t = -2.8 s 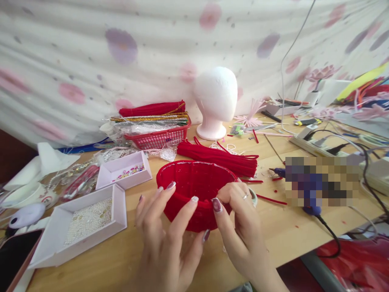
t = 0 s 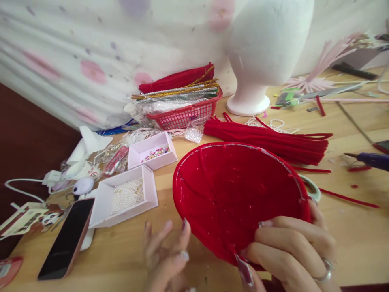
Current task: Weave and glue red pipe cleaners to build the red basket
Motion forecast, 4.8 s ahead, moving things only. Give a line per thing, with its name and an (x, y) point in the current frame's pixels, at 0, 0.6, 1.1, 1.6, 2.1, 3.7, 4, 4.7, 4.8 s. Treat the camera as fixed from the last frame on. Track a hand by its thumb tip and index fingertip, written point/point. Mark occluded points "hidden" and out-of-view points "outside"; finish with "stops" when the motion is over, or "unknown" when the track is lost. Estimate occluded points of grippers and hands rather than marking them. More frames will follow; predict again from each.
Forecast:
red woven pipe cleaner basket: (240, 203) (240, 203) (242, 201) (238, 202) (224, 212) (235, 177) (233, 175) (220, 181) (220, 181)
left hand: (192, 254)/(187, 239) (198, 264)/(201, 256) (203, 257)/(211, 252) unknown
right hand: (242, 255)/(243, 258) (237, 250)/(239, 256) (243, 244)/(247, 257) (249, 246)/(249, 262) (248, 269)/(248, 277) unknown

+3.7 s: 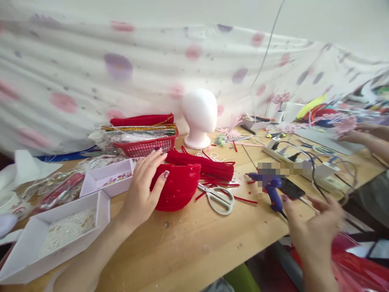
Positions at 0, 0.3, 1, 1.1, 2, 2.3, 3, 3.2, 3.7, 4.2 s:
red woven pipe cleaner basket: (176, 187) (175, 185) (167, 190) (167, 190) (167, 189) (167, 189) (167, 188) (166, 189) (168, 189) (172, 188)
blue hot glue gun: (268, 182) (267, 182) (217, 186) (213, 181) (201, 177) (200, 177) (203, 170) (204, 169) (206, 163) (211, 157)
left hand: (166, 173)/(169, 157) (169, 170)/(175, 158) (163, 174)/(173, 169) (164, 173)/(174, 168) (164, 173)/(175, 165) (164, 172)/(175, 163) (164, 173)/(175, 163) (165, 173)/(173, 161) (167, 175)/(174, 163) (170, 180)/(178, 168)

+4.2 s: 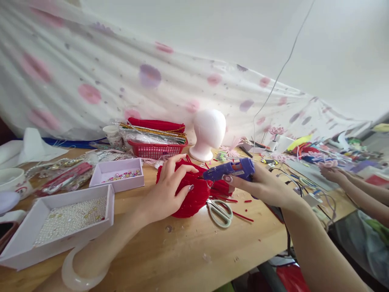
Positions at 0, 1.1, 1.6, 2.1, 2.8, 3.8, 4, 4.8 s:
red woven pipe cleaner basket: (187, 192) (197, 197) (198, 197) (197, 196) (196, 196) (197, 196) (196, 196) (194, 196)
blue hot glue gun: (232, 170) hidden hidden (286, 202) (263, 201) (267, 206) stops
left hand: (186, 184)/(196, 175) (189, 188)/(200, 184) (190, 189)/(201, 185) (188, 188)/(199, 184) (188, 189)/(198, 185) (187, 190)/(199, 186) (187, 190)/(200, 186) (183, 183)/(194, 180)

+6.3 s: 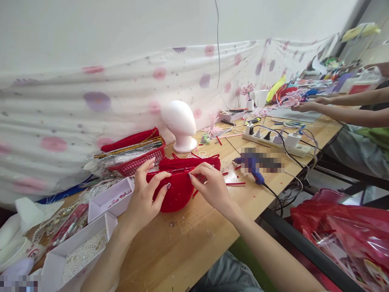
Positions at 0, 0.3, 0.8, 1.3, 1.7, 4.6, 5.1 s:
red woven pipe cleaner basket: (173, 189) (174, 189) (173, 188) (173, 189) (171, 189) (163, 191) (163, 191)
right hand: (192, 175)/(188, 177) (188, 178)/(185, 182) (207, 172)/(207, 174) (206, 167)/(201, 160) (190, 181)/(187, 171) (187, 167)/(186, 161) (183, 164)/(183, 158)

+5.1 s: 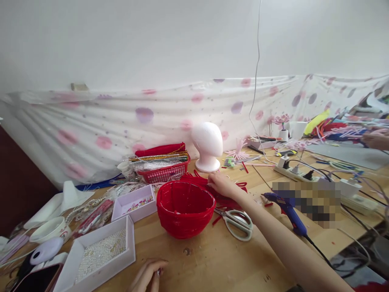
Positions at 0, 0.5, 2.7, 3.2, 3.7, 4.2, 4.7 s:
single red pipe cleaner: hidden (217, 198) outside (239, 247) (196, 282) (115, 273) (159, 272)
right hand: (205, 183)/(205, 177) (202, 181)/(202, 184) outside (256, 258)/(251, 266) outside/(205, 288) (285, 239)/(270, 238) (214, 280)/outside

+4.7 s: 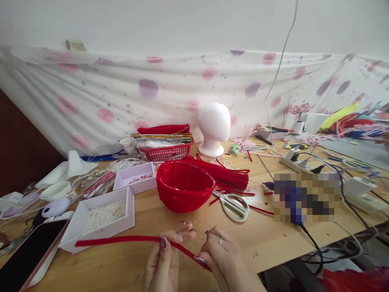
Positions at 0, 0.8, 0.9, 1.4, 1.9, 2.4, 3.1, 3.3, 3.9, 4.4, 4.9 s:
red woven pipe cleaner basket: (185, 186) (185, 186) (185, 186) (185, 186) (185, 184) (189, 190) (194, 189) stops
blue hot glue gun: (291, 195) (291, 195) (291, 195) (291, 195) (291, 195) (291, 195) (283, 196) (232, 209) (217, 202) stops
single red pipe cleaner: (155, 239) (230, 216) (197, 230) (108, 240) (155, 181) (159, 200) (159, 207) (158, 210) (160, 209) stops
left hand: (169, 237)/(177, 244) (122, 231)/(125, 251) (171, 247)/(168, 223) (112, 204)/(101, 235) (152, 159)/(157, 165) (160, 166)/(165, 165) (166, 176)/(173, 163) (168, 177)/(175, 163) (173, 180)/(179, 166) stops
right hand: (206, 253)/(204, 263) (241, 226)/(236, 227) (217, 232)/(207, 224) (256, 217)/(242, 200) unknown

